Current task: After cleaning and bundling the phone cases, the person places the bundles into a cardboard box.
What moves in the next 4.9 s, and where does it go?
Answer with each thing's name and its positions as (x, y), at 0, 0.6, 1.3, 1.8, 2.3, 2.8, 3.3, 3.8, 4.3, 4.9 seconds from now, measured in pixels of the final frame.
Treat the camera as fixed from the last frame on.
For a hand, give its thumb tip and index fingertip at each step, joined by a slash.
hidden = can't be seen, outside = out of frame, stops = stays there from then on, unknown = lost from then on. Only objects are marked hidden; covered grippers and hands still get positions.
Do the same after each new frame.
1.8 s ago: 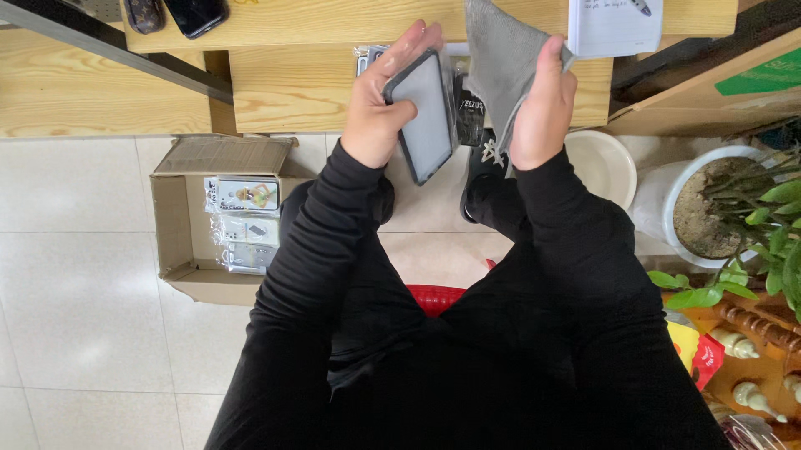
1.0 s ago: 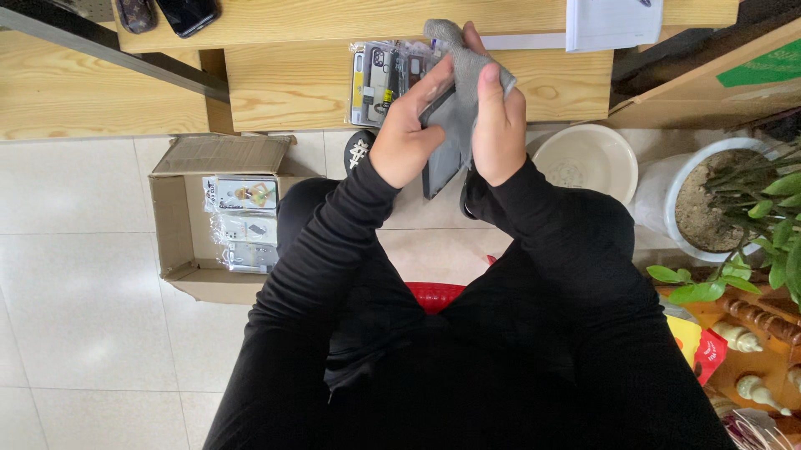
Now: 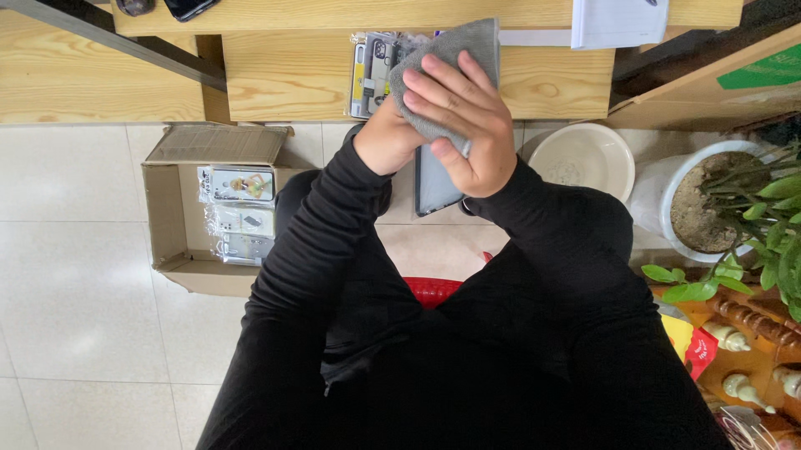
black logo phone case in clear plastic sleeve: (437, 156) (433, 147) (431, 139) (433, 136) (421, 98) (408, 73) (427, 96) (453, 116) (438, 117) (431, 121)
grey cleaning cloth: (448, 77) (482, 69) (456, 57) (489, 75) (477, 87) (449, 69) (452, 65) (512, 58) (477, 59) (463, 55)
left hand: (455, 136)/(465, 86) (421, 138)/(447, 53) (435, 114)/(440, 54) (427, 124)/(441, 29) (413, 61)/(406, 57) (394, 60)/(398, 9) (400, 66)/(444, 45) (444, 132)/(454, 46) (440, 127)/(452, 57) (440, 111)/(441, 68)
right hand: (439, 142)/(407, 100) (509, 84)/(478, 52) (455, 106)/(434, 67) (515, 45)/(505, 58) (529, 44)/(477, 35) (440, 154)/(426, 93) (421, 129)/(411, 70) (552, 51)/(545, 41) (487, 92)/(464, 50) (468, 105)/(445, 62)

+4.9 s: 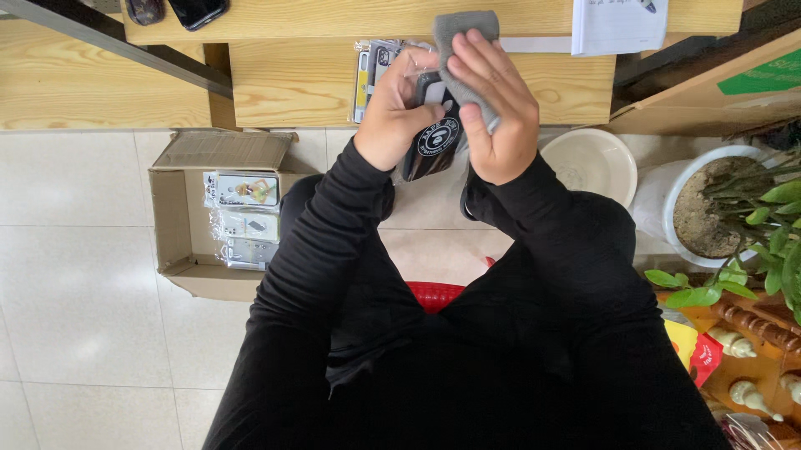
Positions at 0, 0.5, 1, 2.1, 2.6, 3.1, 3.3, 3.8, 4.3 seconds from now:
black logo phone case in clear plastic sleeve: (434, 125) (435, 137) (430, 147) (435, 131) (430, 139) (429, 153) (435, 139) (442, 138) (401, 94)
grey cleaning cloth: (467, 60) (472, 62) (465, 69) (500, 82) (449, 68) (458, 82) (468, 63) (497, 84) (454, 100)
left hand: (443, 115)/(445, 73) (450, 124)/(454, 85) (445, 130)/(467, 102) (436, 127)/(450, 47) (444, 121)/(457, 92) (460, 122)/(475, 91) (444, 132)/(457, 68) (444, 125)/(455, 46) (386, 55)/(371, 4)
right hand: (471, 109)/(449, 67) (463, 127)/(445, 74) (446, 137)/(425, 84) (529, 63)/(518, 87) (451, 124)/(422, 89) (444, 137)/(412, 99) (473, 111)/(443, 78) (536, 59)/(515, 60) (446, 112)/(446, 72)

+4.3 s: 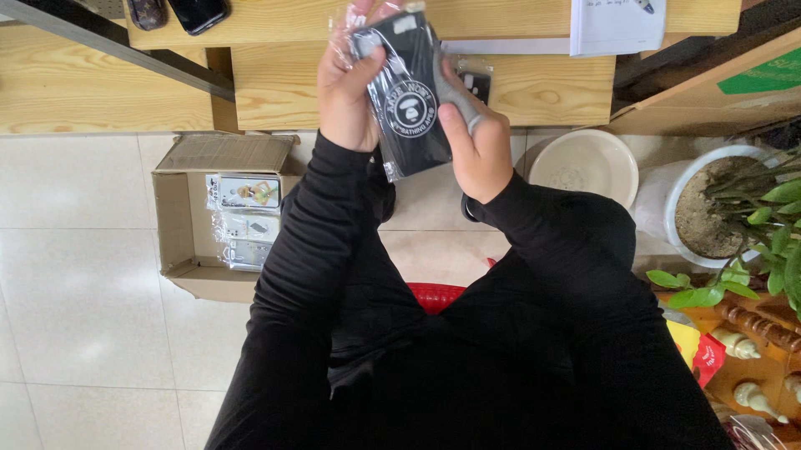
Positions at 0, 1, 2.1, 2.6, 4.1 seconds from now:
black logo phone case in clear plastic sleeve: (403, 95) (438, 94) (335, 33) (439, 47) (380, 45)
grey cleaning cloth: (456, 100) (486, 43) (437, 113) (505, 91) (453, 118)
left hand: (388, 56)/(373, 6) (403, 56)/(439, 36) (269, 24)/outside (321, 53)/(416, 19) (371, 44)/(359, 11)
right hand: (447, 112)/(448, 72) (466, 112)/(458, 49) (470, 98)/(454, 99) (500, 63)/(503, 53) (445, 107)/(454, 123)

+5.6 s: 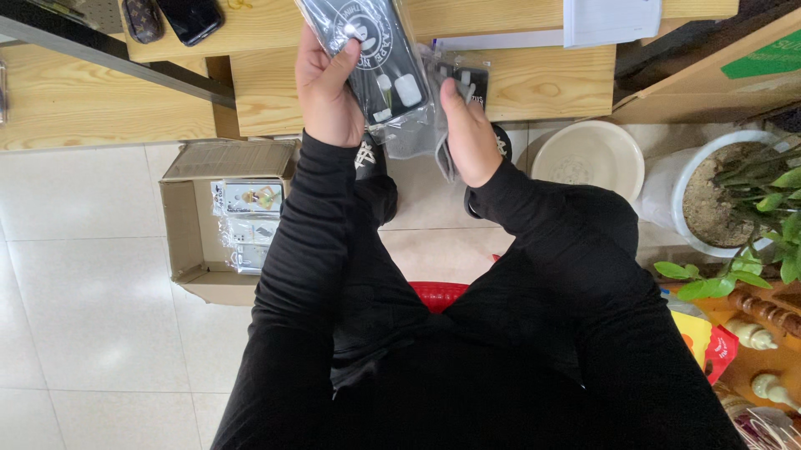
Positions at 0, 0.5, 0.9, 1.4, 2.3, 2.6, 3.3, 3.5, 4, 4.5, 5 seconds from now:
black logo phone case in clear plastic sleeve: (372, 48) (431, 77) (420, 71) (427, 75) (360, 44) (403, 45) (378, 43) (392, 45) (414, 40) (359, 37) (409, 49)
grey cleaning cloth: (441, 115) (501, 59) (502, 51) (500, 56) (454, 94) (508, 46) (456, 98) (468, 86) (460, 106) (477, 52) (455, 48)
left hand: (358, 47)/(336, 10) (427, 89)/(425, 42) (419, 83)/(418, 42) (424, 87)/(419, 38) (363, 49)/(336, 9) (387, 76)/(400, 51) (366, 64)/(383, 88) (373, 67)/(396, 89) (369, 72)/(343, 8) (357, 44)/(330, 14) (415, 73)/(401, 25)
right hand: (452, 85)/(454, 99) (554, 22)/(512, 4) (570, 13)/outside (552, 22)/(518, 3) (481, 53)/(494, 86) (554, 26)/(551, 21) (461, 82)/(469, 101) (494, 52)/(507, 92) (461, 80)/(469, 88) (488, 68)/(478, 61) (439, 99)/(443, 48)

